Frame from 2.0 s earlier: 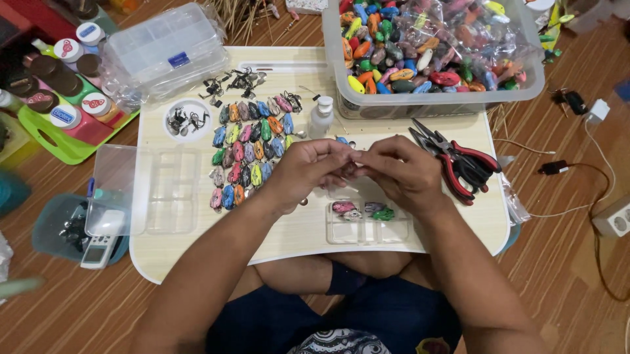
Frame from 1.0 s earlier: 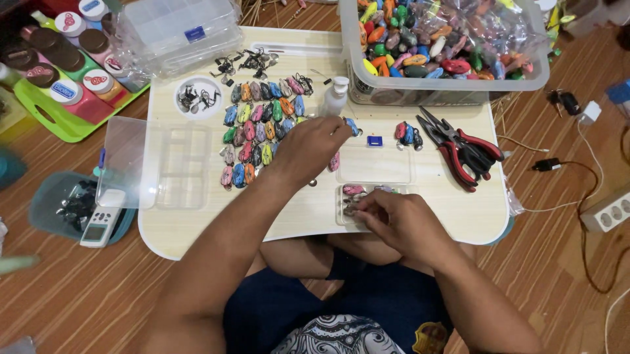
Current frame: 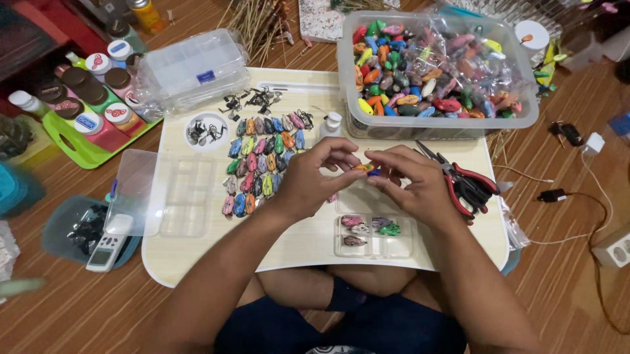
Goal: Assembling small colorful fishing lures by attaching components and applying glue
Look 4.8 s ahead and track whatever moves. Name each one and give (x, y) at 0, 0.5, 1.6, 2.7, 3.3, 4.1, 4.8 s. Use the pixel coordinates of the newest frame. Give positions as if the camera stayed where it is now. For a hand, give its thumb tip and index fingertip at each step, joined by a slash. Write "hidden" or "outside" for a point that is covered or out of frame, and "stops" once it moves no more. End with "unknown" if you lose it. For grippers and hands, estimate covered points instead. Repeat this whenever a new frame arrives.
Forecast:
orange fishing lure: (363, 168) (368, 166) hidden (377, 168) stops
left hand: (362, 177)/(354, 151) (362, 168)/(356, 142) (356, 170)/(363, 166) (365, 176)/(368, 162) stops
right hand: (367, 180)/(366, 154) (368, 171)/(364, 159) (368, 173)/(365, 162) (374, 172)/(375, 158) (375, 172)/(382, 156) (379, 170)/(382, 157) (377, 175)/(377, 160)

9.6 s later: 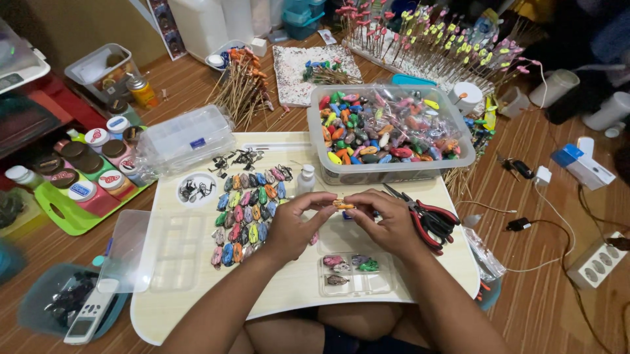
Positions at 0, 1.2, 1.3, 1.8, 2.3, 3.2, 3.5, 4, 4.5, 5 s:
left hand: (336, 212)/(336, 200) (334, 212)/(335, 199) (335, 212)/(335, 200) (336, 213)/(337, 199) (335, 212)/(334, 198) (334, 212)/(334, 199) (333, 213)/(333, 200) (332, 214)/(336, 204) (331, 216)/(335, 212) (330, 211)/(334, 211)
right hand: (348, 210)/(345, 200) (349, 209)/(347, 200) (348, 210)/(346, 201) (349, 210)/(347, 200) (348, 210)/(345, 199) (346, 211)/(343, 199) (344, 212)/(339, 206) (342, 214)/(343, 203) (341, 216)/(339, 206) (343, 216)/(339, 213)

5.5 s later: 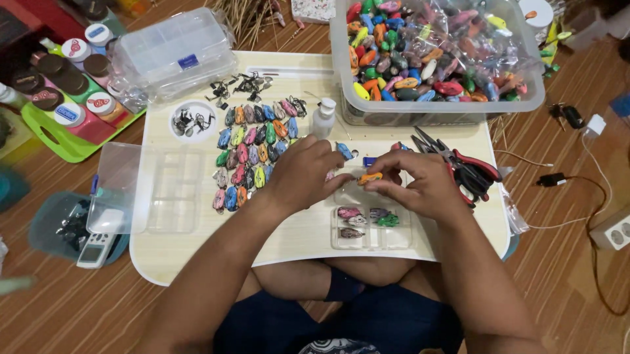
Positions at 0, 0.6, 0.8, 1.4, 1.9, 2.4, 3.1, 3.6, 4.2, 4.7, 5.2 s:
orange fishing lure: (371, 178) (374, 226) (369, 240) (356, 237) stops
blue fishing lure: (344, 150) (344, 150) (344, 150) hidden hidden (349, 156) (359, 155) (366, 159) (369, 164) stops
left hand: (347, 176)/(338, 166) (358, 234)/(361, 203) (353, 230)/(358, 205) (345, 166)/(346, 160) (336, 163)/(355, 147) (341, 161)/(349, 152) (359, 162)/(352, 146) (360, 164)/(361, 154) (359, 164)/(362, 157) (358, 165)/(360, 160) (365, 168)/(363, 155)
right hand: (368, 185)/(373, 174) (375, 235)/(372, 227) (369, 245)/(366, 239) (357, 245)/(357, 236) (379, 158)/(376, 148) (390, 147)/(389, 138) (367, 165)/(370, 142) (372, 162)/(374, 154) (363, 166)/(362, 155) (369, 169)/(370, 157) (365, 172)/(366, 155)

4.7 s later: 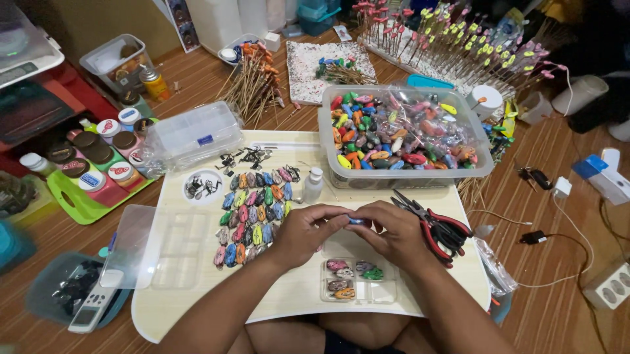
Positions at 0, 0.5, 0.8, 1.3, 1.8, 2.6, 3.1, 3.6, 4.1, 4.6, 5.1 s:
blue fishing lure: (355, 221) (355, 221) (358, 218) (356, 218) (354, 218) (351, 219) (355, 218) (362, 216) (393, 229) (398, 230) (383, 239)
small clear compartment box with blue latch: (359, 280) (359, 280) (359, 280) (359, 280) (359, 280) (359, 280) (359, 280) (359, 280) (363, 281) (362, 279) (360, 242)
left hand: (343, 221)/(346, 217) (348, 224)/(347, 212) (343, 221)/(349, 212) (342, 219)/(349, 221) (340, 220)/(339, 212) (345, 226)/(346, 212) (346, 229)/(346, 215) (350, 244)/(350, 213) (351, 273)/(346, 232) (350, 287)/(351, 227) (345, 238)/(340, 208)
right hand: (352, 224)/(352, 214) (348, 227)/(348, 212) (354, 222)/(359, 212) (352, 225)/(348, 222) (358, 223)/(354, 211) (356, 227)/(350, 213) (356, 223)/(356, 209) (363, 222)/(364, 205) (393, 237)/(395, 222) (399, 240)/(404, 226) (384, 247)/(384, 236)

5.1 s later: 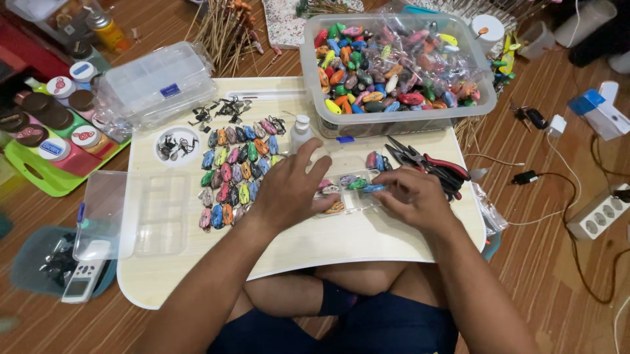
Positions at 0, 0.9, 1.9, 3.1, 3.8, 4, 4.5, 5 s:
left hand: (334, 190)/(327, 158) (336, 184)/(324, 156) (312, 145)/(293, 117) (315, 149)/(293, 126) (308, 142)/(288, 119) stops
right hand: (375, 196)/(374, 184) (379, 172)/(376, 159) (368, 131)/(368, 122) (343, 142)/(341, 117) (343, 147)/(339, 119) (343, 146)/(337, 120) (346, 146)/(340, 121) (348, 145)/(340, 120)

